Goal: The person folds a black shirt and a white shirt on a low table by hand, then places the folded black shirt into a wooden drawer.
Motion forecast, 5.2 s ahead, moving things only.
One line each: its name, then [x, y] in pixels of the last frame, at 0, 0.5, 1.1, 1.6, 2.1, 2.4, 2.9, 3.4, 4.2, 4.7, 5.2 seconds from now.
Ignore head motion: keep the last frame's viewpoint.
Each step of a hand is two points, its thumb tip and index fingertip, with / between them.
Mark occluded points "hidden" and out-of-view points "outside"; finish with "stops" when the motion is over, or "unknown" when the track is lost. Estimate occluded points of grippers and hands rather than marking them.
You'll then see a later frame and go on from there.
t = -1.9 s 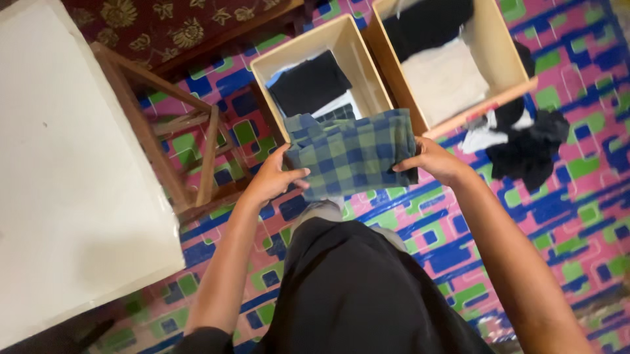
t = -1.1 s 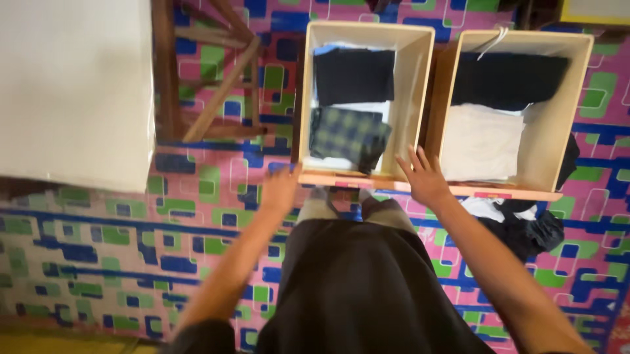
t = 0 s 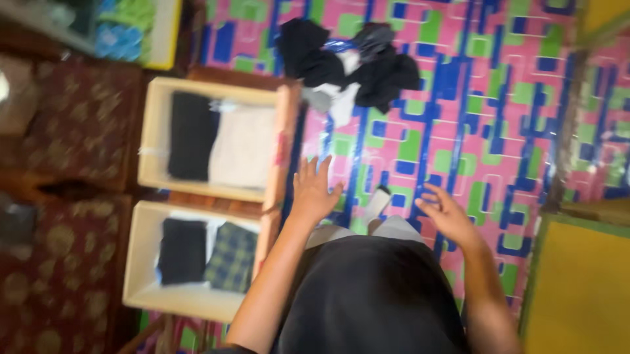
black T-shirt: [382, 81] [382, 81] [382, 81] [382, 81] [400, 15] [407, 2] outside outside [334, 148] [320, 247] [321, 338]
left hand: [341, 184]/[327, 155] [441, 101]/[432, 75] outside outside outside outside outside outside/[425, 10] [387, 244]/[384, 220] [362, 260]/[349, 278] outside/[311, 343]
right hand: [420, 203]/[427, 186] [463, 118]/[457, 110] outside [437, 0]/outside [400, 17]/[393, 2] [406, 11]/[409, 7] outside outside [288, 107]/[283, 110] [311, 228]/[296, 220] [312, 335]/outside

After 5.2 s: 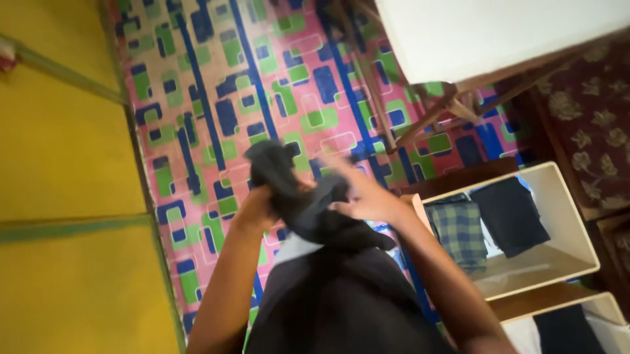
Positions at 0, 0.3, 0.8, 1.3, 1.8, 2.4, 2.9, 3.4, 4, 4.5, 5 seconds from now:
black T-shirt: [310, 205] [241, 114] [230, 33] outside outside [510, 71] [476, 179] [529, 145] [520, 128] [544, 99] [593, 124]
left hand: [275, 177]/[298, 174] [217, 90]/[218, 84] outside outside [370, 24]/outside [408, 17]/[420, 1] [398, 66]/[418, 50] outside [444, 73]/[448, 36] outside [410, 103]/[415, 84]
right hand: [330, 208]/[319, 157] [291, 148]/[290, 133] [333, 135]/[333, 124] outside outside outside [587, 323]/[587, 296] outside [525, 198]/[579, 219] [485, 250]/[512, 282] [498, 300]/[501, 304]

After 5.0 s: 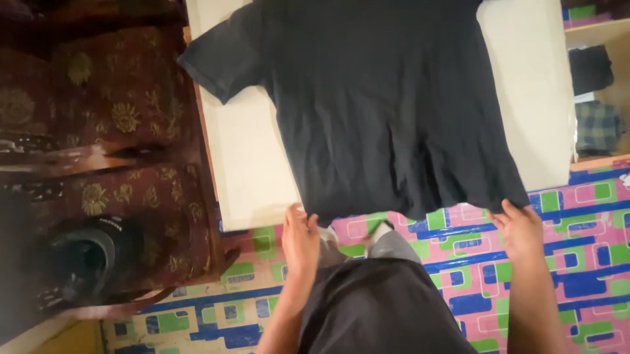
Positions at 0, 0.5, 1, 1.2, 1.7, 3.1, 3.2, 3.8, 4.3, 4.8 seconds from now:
black T-shirt: [389, 88] [386, 119] [397, 128] [396, 128] [413, 128] [459, 119] [459, 119] [414, 69] [410, 107] [415, 99]
left hand: [316, 218]/[301, 206] [320, 218]/[316, 215] [334, 216]/[318, 204] [345, 240]/[314, 217] [306, 235]/[304, 219] [324, 86]/[310, 69] [330, 78]/[299, 59] [266, 45]/[235, 42] [198, 106]/[195, 103] [395, 48]/[384, 23]
right hand: [506, 204]/[509, 200] [507, 195]/[505, 184] [515, 186]/[507, 179] [511, 181]/[507, 179] [527, 181]/[523, 179] [467, 49]/[469, 17] [438, 27]/outside outside outside [552, 21]/[575, 19]

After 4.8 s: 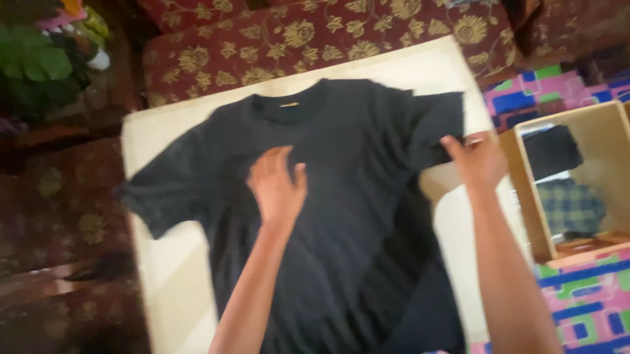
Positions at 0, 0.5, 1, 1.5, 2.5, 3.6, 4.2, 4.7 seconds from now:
black T-shirt: [320, 216] [360, 208] [364, 209] [359, 226] [350, 246] [340, 243] stops
left hand: [299, 170]/[287, 150] [402, 140]/[392, 115] [415, 154]/[407, 131] [463, 202]/[459, 179] [483, 205]/[474, 183] [312, 278]/[294, 265] [264, 144]/[251, 120] [186, 230]/[164, 226]
right hand: [450, 143]/[470, 142] [473, 162]/[491, 150] [467, 171]/[473, 142] [472, 142]/[481, 139] [470, 140]/[491, 125] [364, 216]/[371, 185] [312, 128]/[325, 98] [318, 119]/[331, 92]

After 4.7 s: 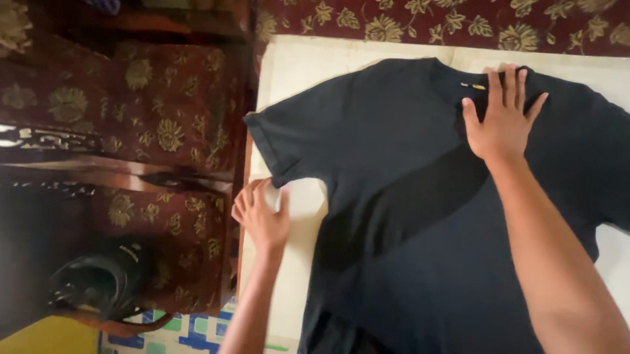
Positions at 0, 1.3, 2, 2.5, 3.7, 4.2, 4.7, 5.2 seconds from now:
black T-shirt: [458, 211] [458, 211] [418, 224] [421, 210] [417, 140] stops
left hand: [288, 187]/[265, 177] [374, 244]/[354, 222] [329, 341]/[317, 340] [343, 349]/[334, 333] [361, 290]/[356, 278] [386, 236]/[379, 215] [388, 186]/[380, 163] [387, 196]/[375, 172]
right hand: [468, 101]/[493, 70] [543, 347]/[578, 344] outside/[536, 349] outside/[550, 353] [501, 287]/[515, 270] [474, 235]/[492, 211] [433, 180]/[439, 157] [415, 209]/[433, 182]

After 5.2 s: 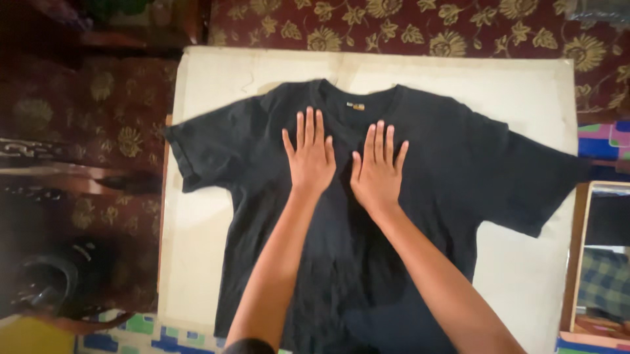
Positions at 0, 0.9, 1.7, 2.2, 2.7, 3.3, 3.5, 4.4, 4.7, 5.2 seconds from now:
black T-shirt: [349, 221] [349, 221] [424, 182] [383, 193] [373, 212] [356, 215] [342, 205] [325, 163] stops
left hand: [330, 139]/[317, 112] [262, 121]/[256, 98] [258, 60]/[247, 59] [280, 54]/[276, 14] [278, 166]/[276, 154] [264, 175]/[262, 169] [263, 168]/[258, 153] [275, 122]/[265, 87] [276, 136]/[262, 107] [269, 133]/[265, 109]
right hand: [356, 152]/[376, 124] [472, 106]/[509, 85] [292, 106]/[288, 81] [348, 112]/[351, 106] [334, 149]/[367, 124] [262, 72]/[277, 74] [272, 72]/[284, 65] [287, 124]/[304, 91] [275, 59]/[290, 31] [261, 36]/[277, 5]

